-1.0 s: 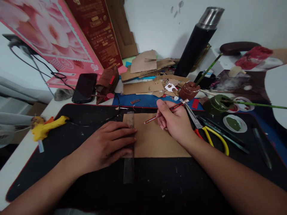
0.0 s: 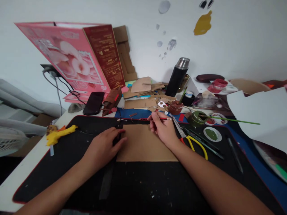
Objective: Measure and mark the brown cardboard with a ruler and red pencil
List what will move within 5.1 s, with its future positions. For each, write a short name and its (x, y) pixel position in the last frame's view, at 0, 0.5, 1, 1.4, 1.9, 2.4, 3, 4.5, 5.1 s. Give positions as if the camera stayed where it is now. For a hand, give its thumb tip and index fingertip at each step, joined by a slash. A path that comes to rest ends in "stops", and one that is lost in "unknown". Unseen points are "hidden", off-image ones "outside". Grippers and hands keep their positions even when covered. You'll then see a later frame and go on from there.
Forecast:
brown cardboard sheet: (145, 143) (145, 141) (134, 153) (135, 163) (139, 161) (144, 161) stops
clear plastic ruler: (109, 164) (109, 164) (109, 164) (109, 164) (109, 164) (109, 164) (114, 175) (113, 155) (132, 155)
red pencil: (155, 119) (157, 119) (172, 111) (170, 110) (159, 120) (158, 118) (154, 120) (158, 117) (161, 116)
left hand: (124, 136)/(124, 132) (128, 136)/(123, 128) (115, 126)/(116, 116) (134, 126)/(137, 123) (142, 123)/(140, 118) (118, 164)/(118, 146) (115, 170)/(116, 152) (117, 151)/(123, 148) (139, 158)/(133, 163)
right hand: (151, 111)/(148, 121) (154, 110)/(150, 121) (173, 100)/(162, 112) (171, 98)/(162, 111) (152, 110)/(149, 123) (157, 107)/(151, 119) (152, 110)/(148, 121) (157, 106)/(152, 118) (158, 105)/(155, 116)

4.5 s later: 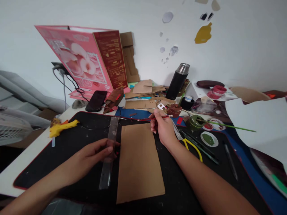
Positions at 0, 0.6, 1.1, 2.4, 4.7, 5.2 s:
clear plastic ruler: (110, 150) (128, 153) (136, 155) stops
left hand: (114, 147)/(120, 145) (134, 155)/(128, 160) (127, 150)/(120, 161) unknown

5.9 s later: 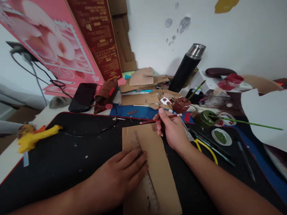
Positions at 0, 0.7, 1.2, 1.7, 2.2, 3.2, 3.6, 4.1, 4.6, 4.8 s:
clear plastic ruler: (145, 169) (148, 178) (148, 178) (148, 173) (141, 165) (150, 177) (147, 175) (151, 176) (157, 167) (153, 149)
red pencil: (161, 119) (160, 119) (161, 120) (160, 119) (163, 117) (162, 118) (162, 119) (162, 118) (168, 115) (169, 115)
left hand: (140, 179)/(149, 167) (149, 198)/(156, 179) (148, 198)/(156, 179) (147, 187)/(154, 170) (140, 168)/(146, 156) (143, 214)/(159, 189) (139, 187)/(152, 174) (141, 176)/(151, 165) (146, 157)/(149, 153) (149, 149)/(148, 146)
right hand: (158, 107)/(155, 119) (158, 107)/(154, 119) (158, 107)/(154, 119) (159, 107)/(155, 119) (162, 106)/(157, 117) (161, 106)/(156, 119) (161, 106)/(156, 119) (161, 106)/(156, 119) (168, 103)/(160, 116) (171, 101)/(162, 115)

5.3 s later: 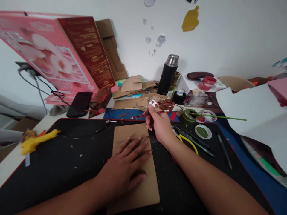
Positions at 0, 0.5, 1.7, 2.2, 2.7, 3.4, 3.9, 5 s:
clear plastic ruler: (140, 142) (141, 141) (126, 148) (126, 149) stops
red pencil: (150, 114) (147, 116) (144, 118) (142, 119) (142, 119) stops
left hand: (142, 171)/(152, 154) (151, 174)/(157, 159) (126, 178)/(131, 152) (124, 178)/(130, 152) (127, 177)/(129, 152) (126, 176)/(128, 153) (128, 179)/(129, 153) (127, 176)/(128, 155)
right hand: (149, 102)/(145, 115) (145, 105)/(142, 117) (140, 109)/(140, 119) (138, 109)/(138, 121) (137, 111)/(137, 122) (135, 113)/(136, 123) stops

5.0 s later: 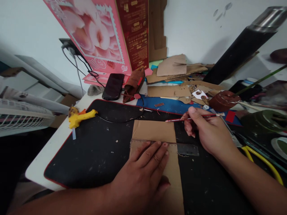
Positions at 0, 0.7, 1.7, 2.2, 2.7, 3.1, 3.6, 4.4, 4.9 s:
left hand: (172, 183)/(170, 155) (170, 183)/(170, 153) (167, 173)/(170, 154) (167, 173)/(170, 153) (169, 175)/(170, 154) (169, 175)/(171, 154) (171, 180)/(170, 154) (170, 178)/(169, 154) (169, 176)/(170, 154)

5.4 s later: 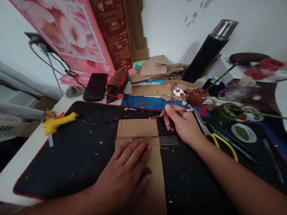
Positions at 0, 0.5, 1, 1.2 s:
red pencil: (171, 113) (172, 113) (170, 119) (169, 119)
right hand: (164, 103)/(162, 116) (166, 102)/(163, 115) (165, 104)/(164, 121) (163, 105)/(163, 123)

